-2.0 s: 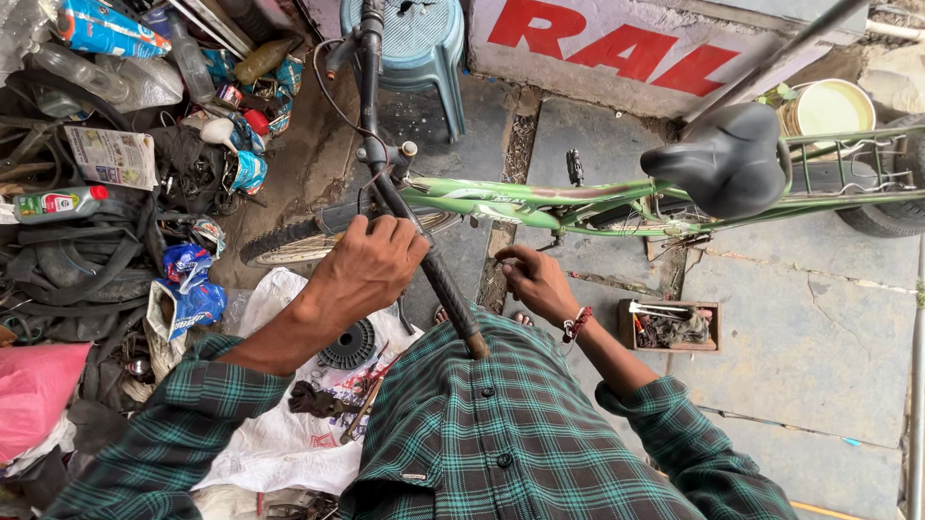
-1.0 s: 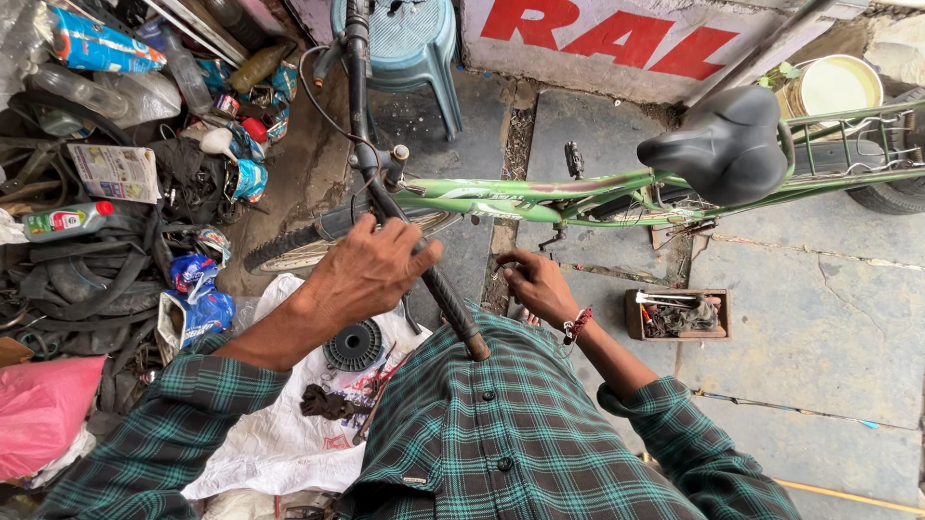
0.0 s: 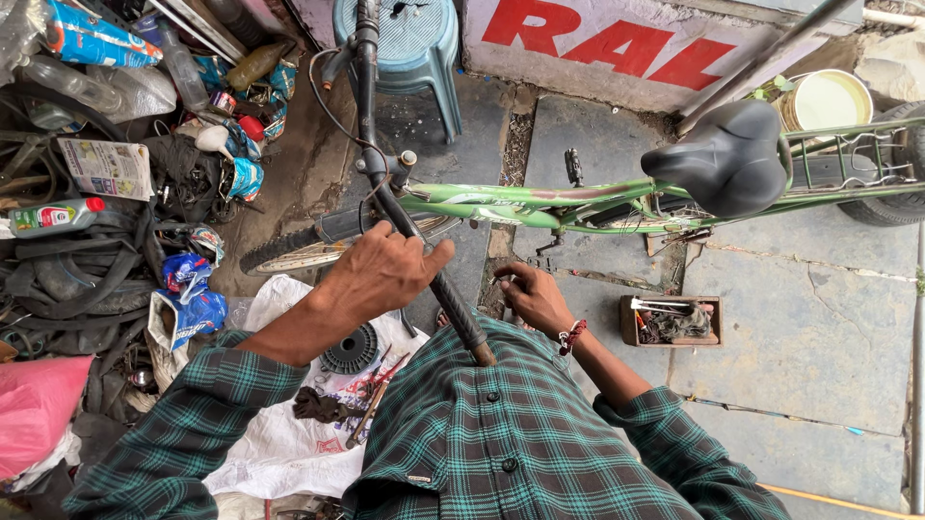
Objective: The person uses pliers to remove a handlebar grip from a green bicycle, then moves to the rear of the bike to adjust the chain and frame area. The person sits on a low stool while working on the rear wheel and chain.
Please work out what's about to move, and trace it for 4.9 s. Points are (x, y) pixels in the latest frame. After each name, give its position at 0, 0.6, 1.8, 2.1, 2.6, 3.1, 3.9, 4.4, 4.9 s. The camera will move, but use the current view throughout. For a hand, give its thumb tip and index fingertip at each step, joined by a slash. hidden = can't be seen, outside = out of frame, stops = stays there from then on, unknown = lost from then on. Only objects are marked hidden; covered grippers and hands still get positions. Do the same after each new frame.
left hand: (434, 266)/(438, 244) (432, 268)/(433, 261) (428, 260)/(434, 246) (436, 258)/(430, 255) (433, 256)/(421, 252) (429, 265)/(435, 251) (432, 267)/(444, 244) (424, 267)/(428, 255) (417, 256)/(401, 266)

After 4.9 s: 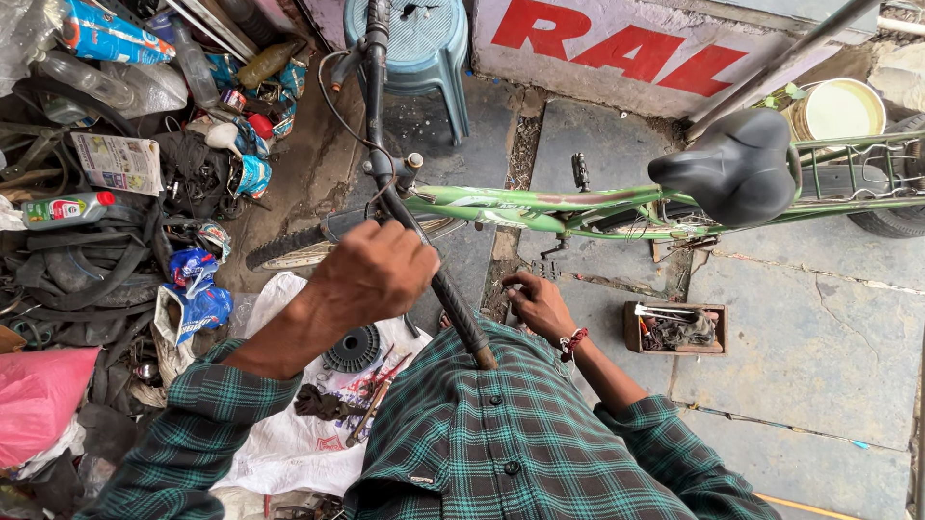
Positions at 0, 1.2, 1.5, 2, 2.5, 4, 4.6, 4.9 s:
red-handled pliers: (379, 389) (379, 389) (379, 389) (379, 389) (379, 389) (376, 379) (470, 508) outside
left hand: (421, 258)/(405, 267) (441, 295)/(450, 301) (379, 407)/(385, 402) (479, 507)/(492, 494) (516, 443)/(531, 435) (610, 377)/(630, 382) (563, 504)/outside (527, 497)/(546, 507)
right hand: (510, 291)/(504, 284) (508, 293)/(508, 284) (557, 278)/(549, 270) (564, 341)/(546, 338) (550, 370)/(544, 369) (414, 350)/(415, 340) (505, 430)/(499, 437) (505, 433)/(505, 442)

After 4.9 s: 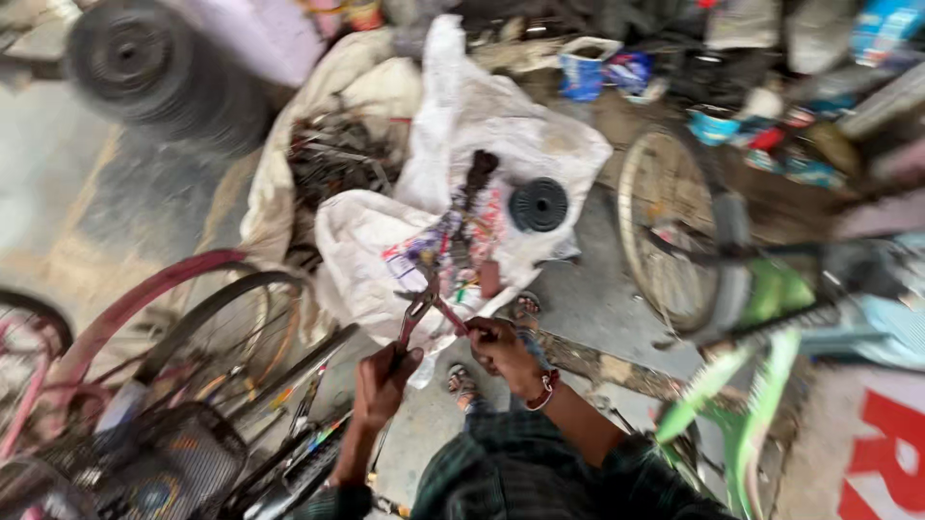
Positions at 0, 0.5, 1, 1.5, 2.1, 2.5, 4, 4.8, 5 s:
red-handled pliers: (423, 308) (516, 311) (653, 357) (684, 331) (746, 416) (793, 426) outside (794, 346) outside
black rubber handlebar grip: (761, 320) (761, 320) (761, 320) (761, 320) (761, 320) (761, 320) (692, 317) (675, 306) (694, 307)
black brake lever: (830, 258) (830, 258) (830, 258) (830, 258) (804, 251) (854, 301) (819, 286) stops
green bicycle: (730, 390) (730, 390) (730, 390) (730, 390) (730, 390) (730, 390) (660, 417) (655, 412) (667, 421)
left hand: (420, 350)/(404, 368) (466, 340)/(450, 345) (593, 402)/(578, 352) (583, 370)/(592, 339) (670, 283)/(686, 248) (688, 297)/(747, 259) (590, 260)/(613, 279) (572, 247)/(597, 267) (584, 245)/(607, 264)
right hand: (472, 337)/(461, 336) (530, 345)/(521, 333) (588, 364)/(585, 342) (624, 344)/(603, 337) (665, 390)/(670, 379) (676, 395)/(717, 385) (820, 386)/(867, 383) (703, 386)/(766, 346) (857, 417)/(904, 406)

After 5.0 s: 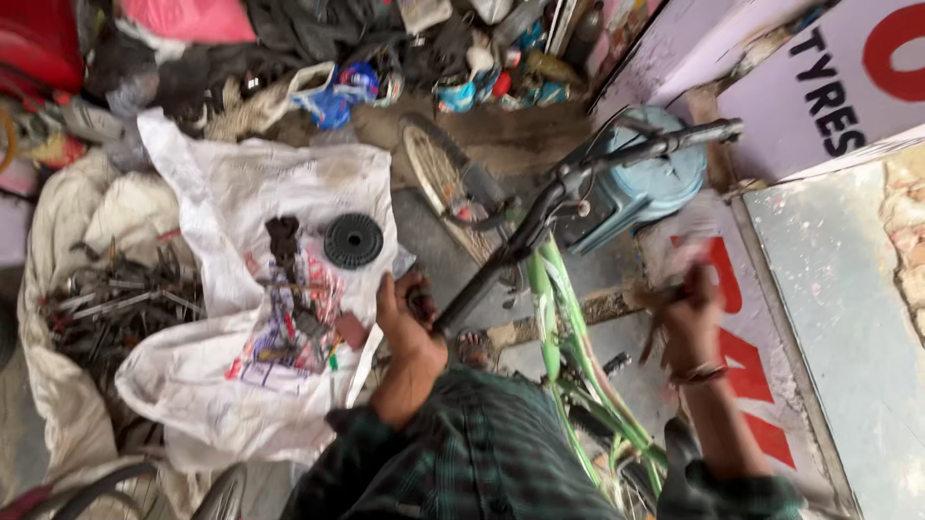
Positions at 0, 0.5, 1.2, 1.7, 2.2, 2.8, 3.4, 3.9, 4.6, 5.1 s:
red-handled pliers: (679, 282) (654, 271) (742, 271) (522, 295) (742, 286) (736, 275) (622, 320) (744, 280) (715, 283) (664, 281)
black rubber handlebar grip: (468, 296) (460, 297) (455, 294) (442, 304) (455, 305) (428, 321) (440, 327) (435, 333) (421, 355) (424, 363)
left hand: (379, 278)/(409, 282) (378, 270)/(406, 273) (375, 265)/(400, 270) (376, 304)/(400, 309) (445, 320)/(449, 336) (421, 335)/(426, 343) (439, 344)/(442, 353) (440, 357)/(434, 359) (425, 379)/(418, 370) (435, 391)/(418, 385)
right hand: (651, 284)/(673, 257) (631, 302)/(656, 256) (688, 275)/(729, 268) (641, 287)/(607, 287) (695, 282)/(734, 265) (675, 278)/(718, 264) (631, 293)/(665, 270) (677, 300)/(739, 273) (671, 297)/(708, 265) (633, 330)/(672, 274)

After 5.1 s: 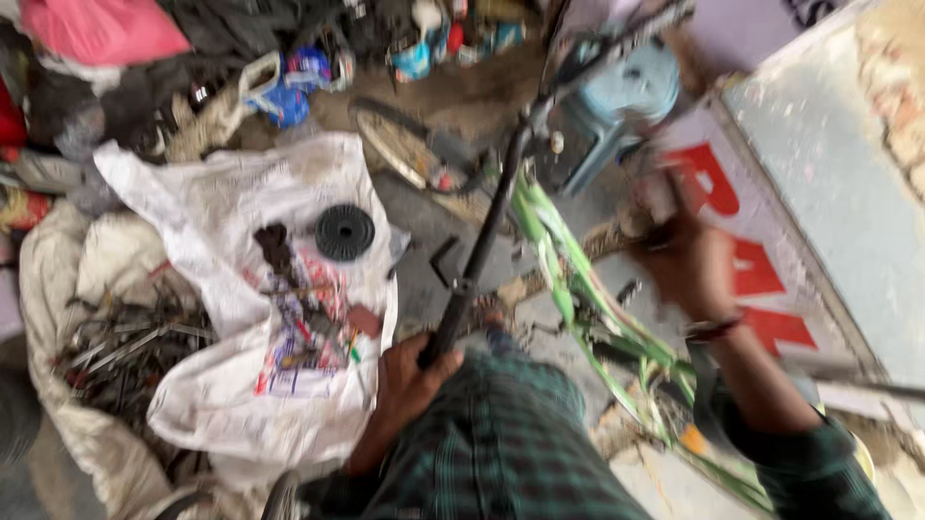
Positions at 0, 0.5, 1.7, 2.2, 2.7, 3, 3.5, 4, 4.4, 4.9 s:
red-handled pliers: (662, 195) (645, 217) (485, 311) (682, 155) (564, 237) (512, 272) (520, 267) (524, 306) (555, 313) (578, 314)
black rubber handlebar grip: (445, 329) (446, 337) (415, 341) (383, 348) (388, 293) (463, 239) (457, 241) (368, 276) (435, 508) (444, 461)
black brake lever: (448, 267) (448, 267) (448, 267) (448, 267) (448, 267) (448, 267) (448, 267) (501, 407) outside (651, 519)
left hand: (462, 355)/(444, 354) (462, 369)/(442, 355) (426, 356)/(399, 367) (392, 359)/(371, 381) (432, 297)/(402, 310) (474, 259)/(441, 261) (459, 265)/(429, 273) (415, 308)/(402, 298) (501, 454)/(492, 426) (488, 446)/(495, 413)
right hand: (642, 251)/(669, 186) (616, 269)/(643, 222) (513, 325)/(515, 292) (624, 203)/(679, 145) (545, 288)/(583, 220) (534, 311)/(531, 248) (528, 312)/(534, 250) (526, 344)/(516, 295) (548, 371)/(526, 330) (534, 383)/(539, 324)

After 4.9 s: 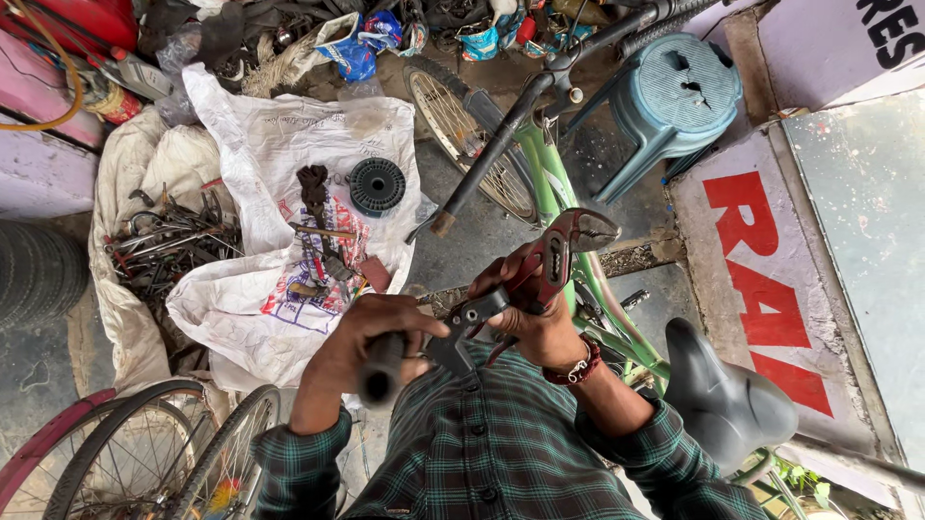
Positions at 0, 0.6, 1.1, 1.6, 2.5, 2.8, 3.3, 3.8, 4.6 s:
red-handled pliers: (546, 269) (547, 264) (568, 272) (498, 310) (459, 272) (460, 274) (434, 265) (476, 298) (459, 323)
black rubber handlebar grip: (382, 367) (471, 328) (372, 289) (354, 302) (285, 255) (282, 256) (360, 259) (348, 264) (434, 296)
black brake lever: (464, 326) (487, 298) (428, 298) (396, 309) (429, 272) (424, 273) (395, 275) (310, 256) hidden
left hand: (428, 370)/(439, 337) (476, 337)/(463, 299) (419, 299)/(418, 292) (387, 302)/(392, 300) (308, 246)/(316, 251) (311, 253)/(315, 260) (378, 273)/(383, 273) (346, 261)/(348, 269) (427, 322)/(427, 302)
right hand: (486, 322)/(507, 272) (496, 310)/(507, 272) (532, 302)/(539, 282) (480, 336)/(486, 322) (432, 288)/(446, 270) (432, 292)/(445, 271) (413, 283)/(423, 262) (455, 297)/(456, 285) (456, 296)/(453, 294)

